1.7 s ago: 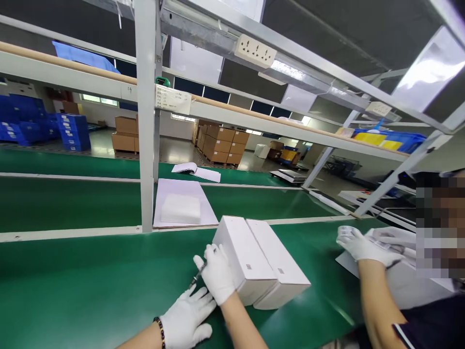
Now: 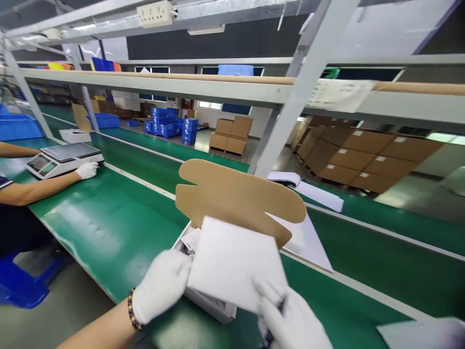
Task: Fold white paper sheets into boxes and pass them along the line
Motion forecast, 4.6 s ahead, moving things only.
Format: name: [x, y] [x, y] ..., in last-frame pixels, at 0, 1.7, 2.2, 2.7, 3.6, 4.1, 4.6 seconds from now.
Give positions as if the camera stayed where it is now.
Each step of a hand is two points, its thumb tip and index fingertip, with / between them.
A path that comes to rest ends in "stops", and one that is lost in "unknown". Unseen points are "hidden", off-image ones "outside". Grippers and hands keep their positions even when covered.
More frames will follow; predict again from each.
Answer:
white cardboard box: [214, 257] [230, 288] [230, 283] [233, 265] [246, 240] [244, 257] [242, 284]
black pen: [273, 325] [330, 327] [263, 339] [262, 322] [295, 287] [299, 330] [325, 270]
left hand: [185, 252]/[187, 267] [209, 253]/[214, 243] [211, 282]/[215, 253] [206, 261]/[204, 244] [218, 243]/[212, 222] unknown
right hand: [260, 307]/[248, 285] [297, 296]/[293, 299] [254, 328]/[254, 307] [254, 304]/[262, 305] [288, 272]/[279, 273] [296, 329]/[283, 329] [289, 249]/[297, 278]

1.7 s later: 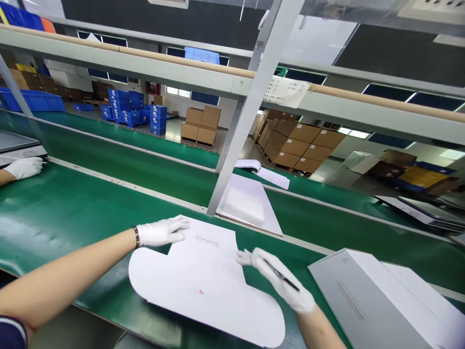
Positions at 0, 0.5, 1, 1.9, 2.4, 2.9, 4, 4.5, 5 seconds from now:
white cardboard box: [207, 267] [204, 264] [208, 251] [216, 229] [218, 249] [221, 279] [228, 260] [329, 294] [434, 339]
black pen: [280, 275] [236, 299] [235, 287] [257, 253] [261, 284] [277, 235] hidden [312, 294] hidden
left hand: [187, 241]/[191, 231] [191, 266]/[192, 240] [184, 249]/[181, 234] [195, 230]/[188, 212] unknown
right hand: [259, 259]/[256, 263] [228, 293]/[227, 277] [228, 275]/[234, 273] [253, 243]/[246, 245] [259, 284]/[250, 287] [253, 224]/[259, 245] [187, 254]/[186, 252] [330, 295]/[318, 272] outside

